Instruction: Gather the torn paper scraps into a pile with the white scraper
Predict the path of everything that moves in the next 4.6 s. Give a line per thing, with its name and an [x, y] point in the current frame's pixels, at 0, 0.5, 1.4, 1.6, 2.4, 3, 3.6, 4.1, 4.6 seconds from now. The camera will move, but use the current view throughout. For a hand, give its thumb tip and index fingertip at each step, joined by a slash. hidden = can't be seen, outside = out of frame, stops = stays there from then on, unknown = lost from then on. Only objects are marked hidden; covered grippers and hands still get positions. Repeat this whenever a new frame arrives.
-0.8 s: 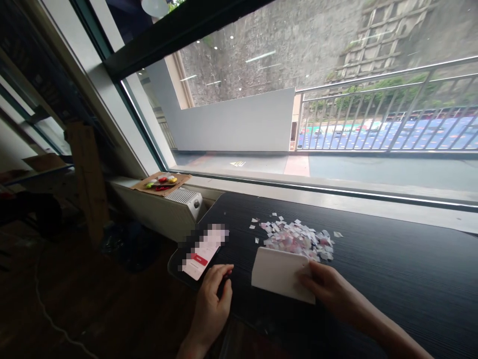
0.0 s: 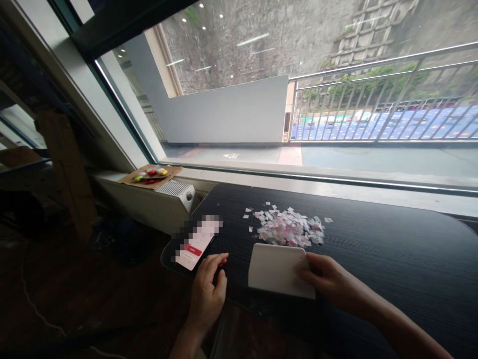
white plastic scraper: [280, 270] [301, 290] [306, 308] [298, 299] [292, 311] hidden hidden [336, 272] [325, 271]
right hand: [297, 273]/[298, 282] [316, 289]/[316, 301] [324, 312]/[322, 322] [319, 310]/[319, 324] [315, 321]/[314, 333] unknown

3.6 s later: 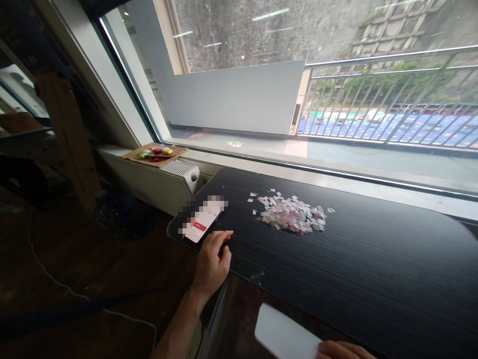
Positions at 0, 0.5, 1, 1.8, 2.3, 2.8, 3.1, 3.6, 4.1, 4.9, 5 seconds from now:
white plastic scraper: hidden [335, 253] [326, 252] [312, 279] [316, 279] [319, 279] [337, 289] [311, 270] [349, 270] [359, 285] [360, 286]
left hand: [225, 245]/[235, 233] [225, 245]/[232, 233] [226, 244]/[227, 233] [228, 244]/[232, 233] [229, 252]/[234, 243] [227, 276]/[239, 263] [227, 282]/[240, 262] [227, 283]/[241, 261] [227, 285]/[240, 260] [232, 285]/[239, 261] [231, 285]/[237, 262]

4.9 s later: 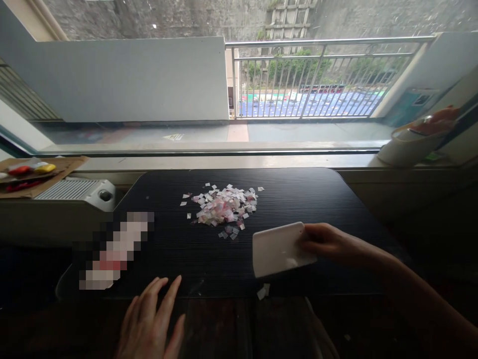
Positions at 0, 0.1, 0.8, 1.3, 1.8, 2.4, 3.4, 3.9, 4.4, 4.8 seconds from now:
white plastic scraper: [283, 249] [284, 249] [300, 266] [273, 226] [255, 224] [260, 243] [253, 266] [249, 286] [243, 243] [237, 256]
left hand: [174, 311]/[180, 279] [173, 312]/[178, 280] [172, 315]/[178, 280] [172, 315]/[182, 279] [171, 316]/[184, 278] stops
right hand: [298, 248]/[296, 251] [299, 248]/[295, 250] [315, 262]/[310, 265] [288, 232]/[284, 233] [265, 233]/[263, 231] [271, 249]/[269, 251] [267, 267]/[266, 275] [263, 280]/[260, 286] [257, 245]/[255, 248] [252, 255]/[250, 260]

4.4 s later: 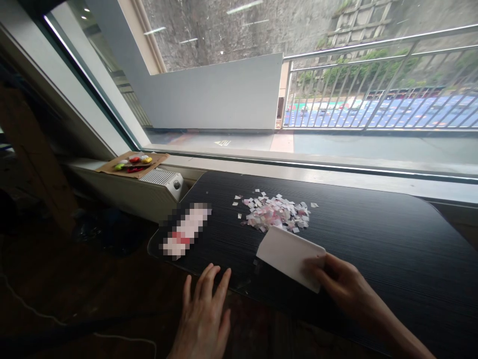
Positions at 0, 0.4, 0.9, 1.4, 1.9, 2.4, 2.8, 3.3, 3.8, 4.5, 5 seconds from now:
white plastic scraper: [291, 257] [283, 269] [285, 287] [297, 272] [287, 282] [315, 283] [315, 271] [325, 256] [346, 275] [371, 293] [360, 292]
left hand: [214, 304]/[230, 270] [214, 304]/[231, 271] [211, 300]/[229, 271] [209, 300]/[230, 273] [210, 298]/[229, 272] [211, 297]/[228, 271] [209, 297]/[227, 272] [210, 297]/[227, 272] [214, 296]/[227, 272] [220, 295]/[231, 273] [227, 297]/[237, 275]
right hand: [308, 265]/[302, 267] [302, 273]/[296, 278] [298, 292]/[291, 294] [313, 285]/[305, 283] [307, 284]/[301, 290] [340, 301]/[329, 304] [338, 281]/[329, 279] [350, 279]/[336, 270] [368, 294]/[355, 287] [393, 299]/[387, 305] [391, 305]/[377, 305]

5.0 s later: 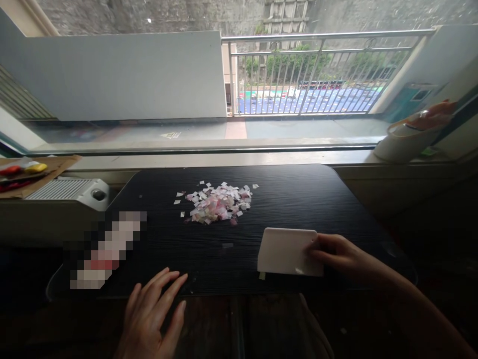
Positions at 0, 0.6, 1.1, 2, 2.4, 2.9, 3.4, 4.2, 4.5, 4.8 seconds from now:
white plastic scraper: [290, 251] [299, 259] [247, 241] [247, 223] [252, 238] [245, 264] [241, 254] [232, 276] [243, 268] [247, 264]
left hand: [177, 305]/[186, 278] [178, 301]/[186, 276] [173, 306]/[185, 279] [173, 305]/[183, 279] [165, 309]/[176, 282] [167, 308]/[179, 282] [165, 309]/[179, 281] stops
right hand: [307, 254]/[301, 257] [318, 260]/[311, 263] [266, 241]/[261, 244] [259, 230]/[256, 230] [264, 242]/[261, 244] [259, 262]/[260, 272] [255, 255]/[253, 261] [247, 270]/[248, 277] [256, 266]/[259, 275] [259, 263]/[259, 270]

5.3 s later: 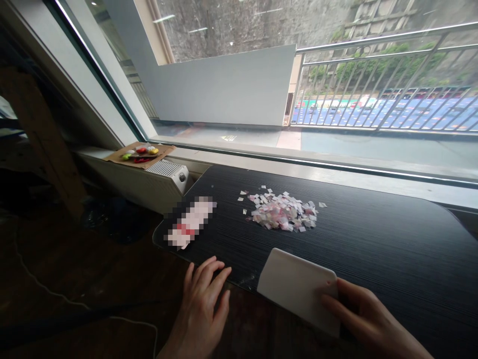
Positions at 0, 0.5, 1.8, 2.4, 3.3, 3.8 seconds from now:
white plastic scraper: [299, 290] [316, 270] [298, 276] [276, 257] [257, 255] [255, 256]
left hand: [219, 289]/[233, 272] [220, 290]/[233, 271] [221, 290]/[234, 272] [220, 293]/[232, 274] [210, 292]/[222, 277] [210, 292]/[221, 277]
right hand: [317, 296]/[308, 297] [337, 282]/[329, 282] [316, 281]/[311, 287] [293, 268]/[290, 273] [272, 255]/[270, 262] [268, 256]/[266, 262]

